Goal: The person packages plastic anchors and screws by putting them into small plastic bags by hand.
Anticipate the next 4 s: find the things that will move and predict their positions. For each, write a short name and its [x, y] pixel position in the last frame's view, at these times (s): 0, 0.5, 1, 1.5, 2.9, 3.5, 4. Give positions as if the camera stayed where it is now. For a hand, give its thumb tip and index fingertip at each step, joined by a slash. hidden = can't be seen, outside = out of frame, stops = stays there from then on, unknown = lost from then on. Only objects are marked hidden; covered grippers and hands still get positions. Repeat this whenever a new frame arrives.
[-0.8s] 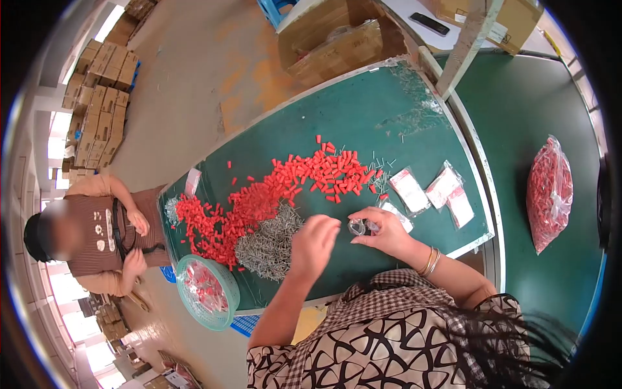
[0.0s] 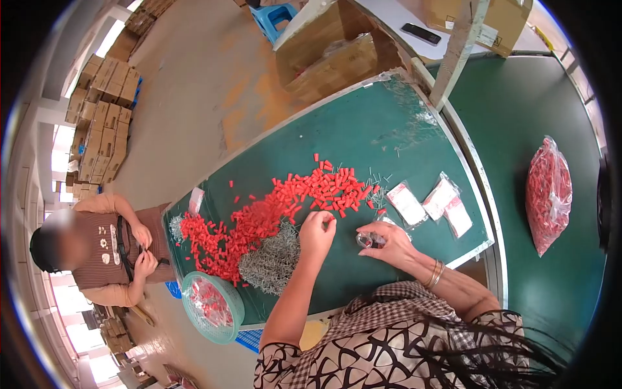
small clear plastic bag with anchors and screws: [365, 239] [355, 240] [347, 250] [345, 258] [339, 257] hidden hidden
bunch of empty clear plastic bags: [379, 240] [369, 243] [369, 247] [368, 253] [361, 250] stops
left hand: [333, 222]/[331, 217] [358, 256]/[351, 244] [342, 262]/[341, 256] [342, 259]/[338, 256] [335, 260]/[333, 260] [245, 292]/[242, 287] [354, 255]/[352, 254]
right hand: [363, 254]/[361, 232] [354, 250]/[353, 227] [353, 253]/[350, 244] [352, 257]/[350, 254] [345, 256]/[345, 254] [352, 237]/[339, 232] [345, 248]/[334, 244]

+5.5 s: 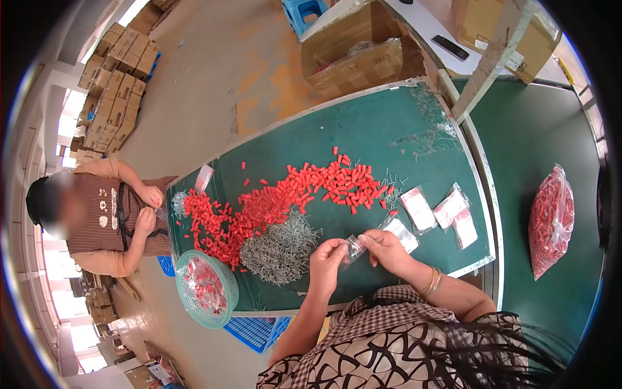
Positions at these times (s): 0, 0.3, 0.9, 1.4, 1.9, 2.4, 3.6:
small clear plastic bag: [353, 249] [352, 252] [347, 242] [354, 240] [357, 241] [362, 256] [366, 252]
bunch of empty clear plastic bags: hidden [377, 241] [372, 249] [371, 251] [370, 251] [373, 259] [378, 253]
left hand: [344, 245]/[346, 242] [342, 244]/[339, 239] [347, 248]/[347, 246] [346, 247]/[345, 246] [353, 248]/[345, 234] [355, 256]/[348, 230] [291, 242]/[292, 239]
right hand: [358, 240]/[358, 247] [360, 246]/[362, 250] [359, 252]/[362, 251] [360, 251]/[366, 250] [363, 250]/[368, 248] [362, 269]/[353, 243] [363, 269]/[361, 244]

